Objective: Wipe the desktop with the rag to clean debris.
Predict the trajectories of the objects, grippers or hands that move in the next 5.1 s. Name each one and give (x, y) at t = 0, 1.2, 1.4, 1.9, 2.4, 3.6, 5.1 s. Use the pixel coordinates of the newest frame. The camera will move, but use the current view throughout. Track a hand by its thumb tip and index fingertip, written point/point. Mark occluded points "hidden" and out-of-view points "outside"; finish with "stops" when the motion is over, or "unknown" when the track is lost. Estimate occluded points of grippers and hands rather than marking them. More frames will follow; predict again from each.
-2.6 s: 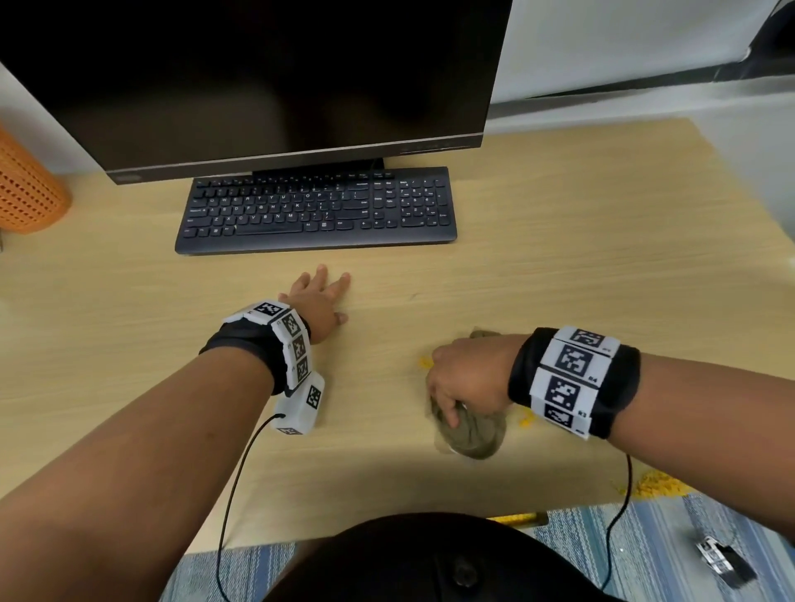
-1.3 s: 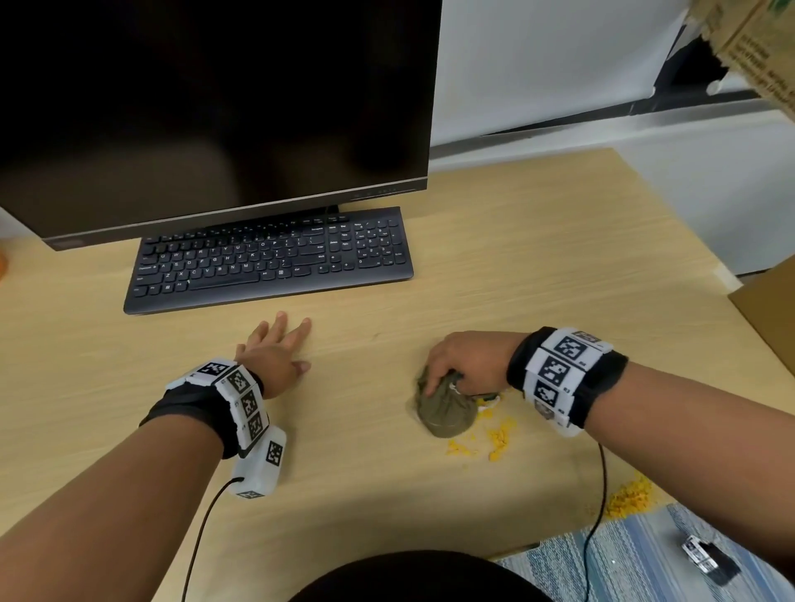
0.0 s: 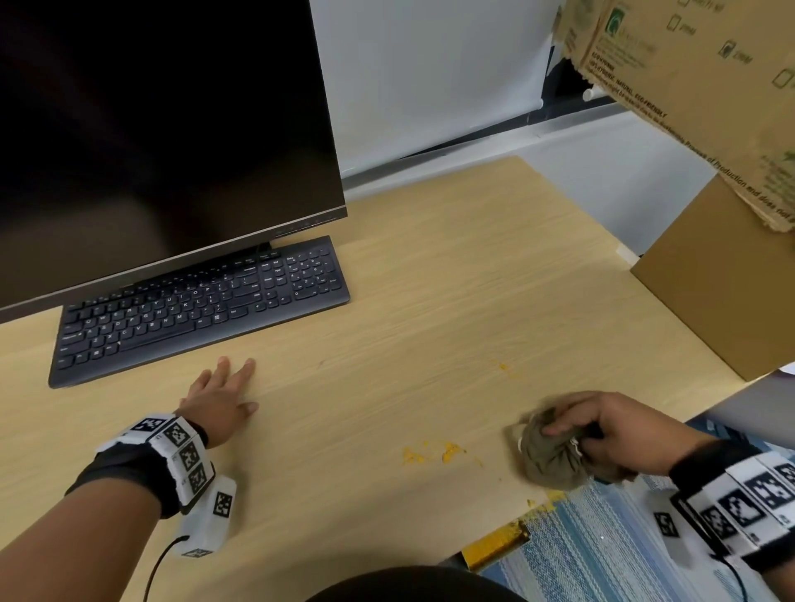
olive green rag: (553, 452) (385, 378) (384, 382) (384, 374) (324, 386) (322, 396) (321, 395)
black keyboard: (202, 310) (202, 310) (202, 310) (202, 310) (202, 310) (189, 304) (170, 308)
left hand: (253, 402)/(247, 360) (255, 400)/(248, 355) (256, 399)/(248, 356) (209, 386)/(227, 378) (100, 417)/(116, 402) (118, 340)/(125, 331) (117, 360)/(127, 354)
right hand: (581, 444)/(545, 445) (408, 359)/(379, 359) (404, 365)/(377, 360) (402, 359)/(383, 350) (339, 383)/(335, 356) (334, 402)/(333, 370) (335, 406)/(334, 372)

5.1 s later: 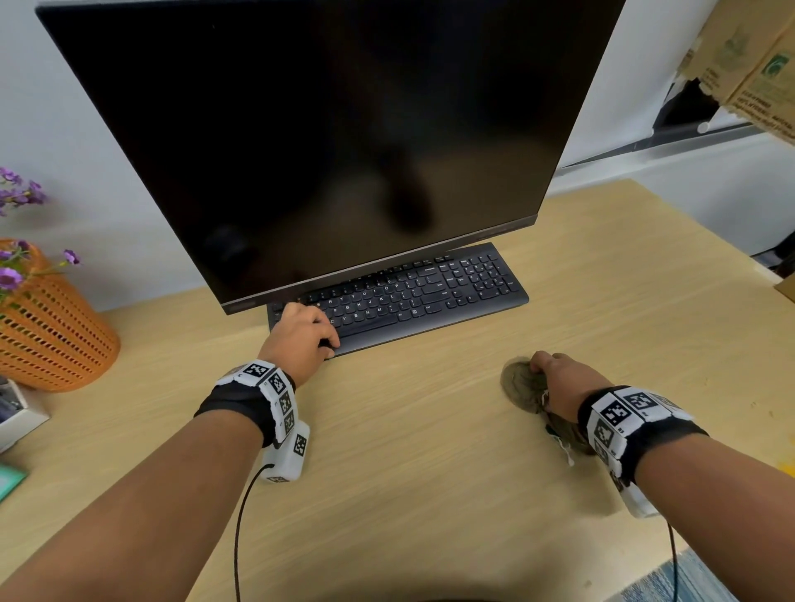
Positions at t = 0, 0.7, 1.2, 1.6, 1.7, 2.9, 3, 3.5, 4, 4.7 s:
olive green rag: (525, 387) (526, 387) (520, 398) (492, 386) (460, 389) (287, 385) (285, 378) (296, 335) (349, 384) (454, 370)
black keyboard: (397, 299) (399, 307) (399, 307) (399, 307) (399, 307) (388, 280) (387, 277) (389, 276) (388, 295) (338, 347)
left hand: (334, 347)/(339, 342) (370, 383)/(368, 391) (277, 389)/(278, 370) (267, 383)/(270, 369) (269, 378)/(271, 363) (265, 313)/(279, 323) (267, 310)/(280, 322) (263, 314)/(277, 321) (266, 323)/(284, 329) (188, 411)/(201, 390)
right hand: (550, 398)/(534, 367) (550, 398)/(538, 369) (545, 406)/(520, 371) (517, 390)/(496, 364) (484, 404)/(458, 366) (301, 413)/(267, 415) (291, 405)/(273, 398) (292, 361)/(310, 335) (362, 408)/(364, 384) (482, 386)/(456, 360)

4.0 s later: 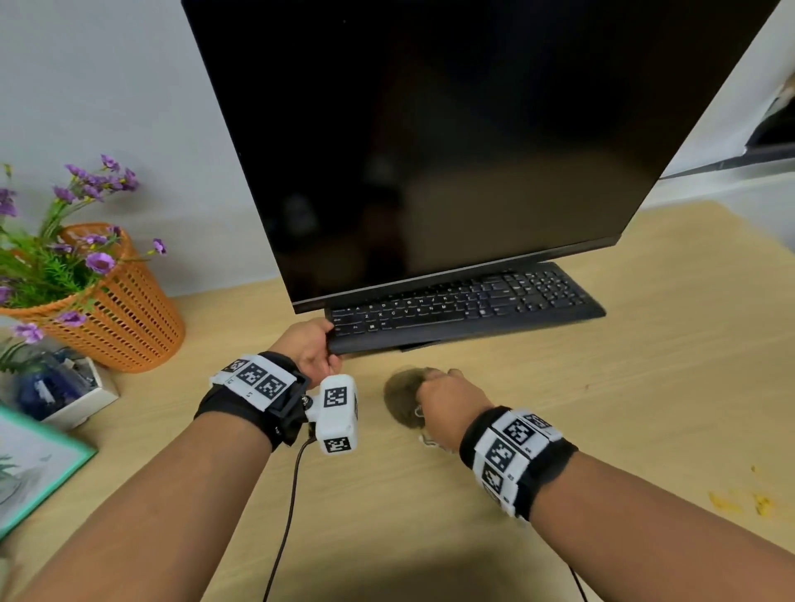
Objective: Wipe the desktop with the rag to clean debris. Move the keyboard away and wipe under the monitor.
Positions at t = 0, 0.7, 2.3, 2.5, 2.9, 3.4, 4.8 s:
olive green rag: (406, 396) (522, 395) hidden hidden (346, 346) (396, 398) (500, 311)
black keyboard: (457, 309) (409, 361) (253, 332) (233, 335) (244, 346) (256, 366) (267, 387)
left hand: (329, 325)/(346, 333) (253, 410)/(265, 389) (83, 400)/(111, 386) (90, 404)/(116, 393) (101, 409)/(128, 401) (103, 425)/(137, 423) (142, 469)/(171, 466)
right hand: (420, 424)/(421, 398) (553, 416)/(523, 384) unknown

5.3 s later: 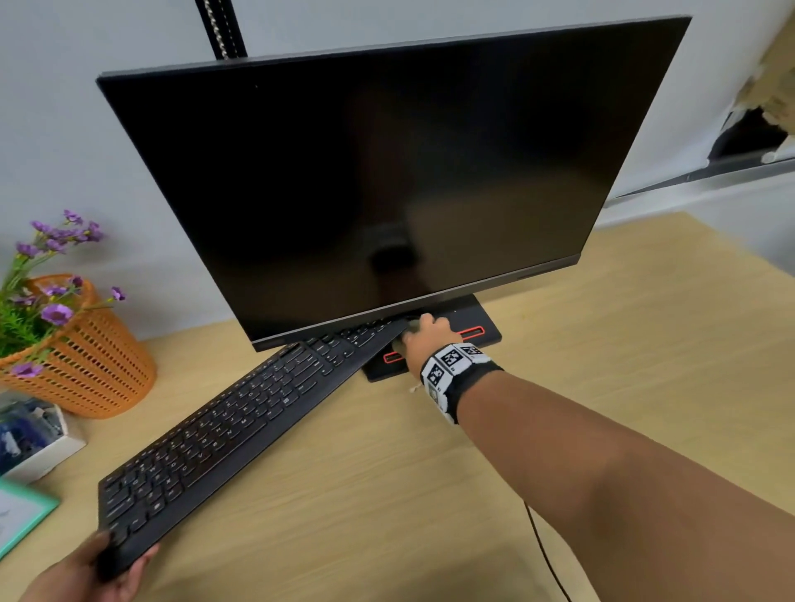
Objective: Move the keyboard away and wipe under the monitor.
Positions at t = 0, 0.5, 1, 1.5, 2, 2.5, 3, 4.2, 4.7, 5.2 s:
olive green rag: (462, 327) (459, 319) (382, 375) (393, 369) (476, 316) (498, 326) (493, 333) (514, 307) (443, 363) (448, 366)
black keyboard: (239, 427) (247, 431) (250, 425) (247, 424) (248, 426) (251, 427) (251, 430) (256, 425) (250, 428) (246, 431)

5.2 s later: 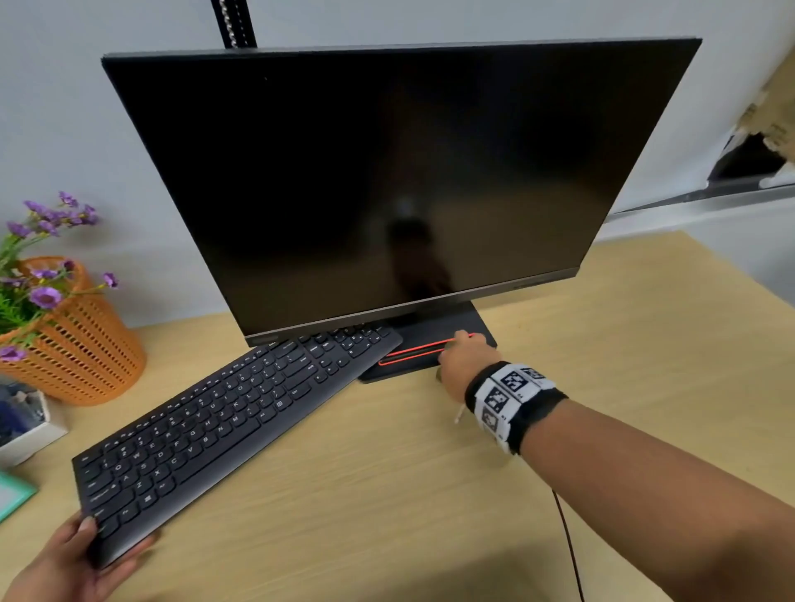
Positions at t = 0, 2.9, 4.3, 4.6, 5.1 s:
olive green rag: (442, 371) (476, 388) (482, 432) stops
black keyboard: (234, 426) (211, 405) (287, 431) (287, 418) (285, 417)
left hand: (89, 523)/(113, 504) (66, 481)/(152, 492) (158, 543)/(188, 524) (147, 505)/(177, 502) (127, 503)/(154, 531)
right hand: (445, 368)/(446, 358) (476, 380)/(485, 386) (493, 432)/(468, 410) stops

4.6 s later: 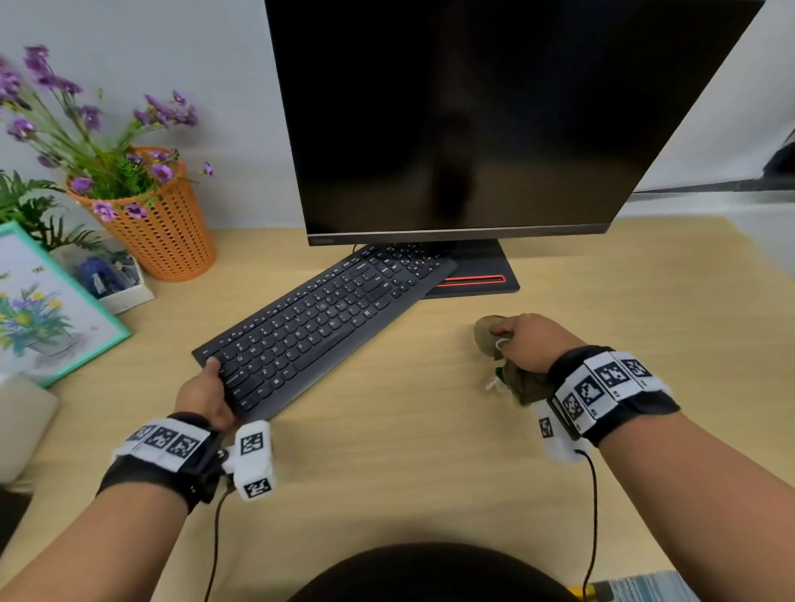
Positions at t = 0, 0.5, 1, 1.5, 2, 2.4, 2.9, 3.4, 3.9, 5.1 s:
olive green rag: (496, 343) (490, 342) (506, 341) (557, 351) (604, 313) (601, 291) (607, 255) (524, 260) (548, 326) (545, 323)
black keyboard: (325, 323) (324, 324) (373, 326) (389, 294) (397, 287) (413, 283) (409, 281) (401, 280) stops
left hand: (219, 354)/(238, 361) (205, 348)/(218, 380) (246, 309)/(260, 345) (289, 257)/(290, 299) (380, 308)/(379, 284) (502, 296)/(516, 269) (525, 301)/(529, 292) (512, 305)/(522, 284) (493, 302)/(495, 271) (415, 321)/(404, 294)
right hand: (507, 340)/(488, 324) (505, 339)/(484, 322) (514, 338)/(501, 323) (569, 351)/(553, 334) (619, 316)/(603, 297) (607, 307)/(602, 292) (615, 270)/(616, 249) (547, 260)/(527, 250) (575, 331)/(535, 326) (566, 330)/(546, 311)

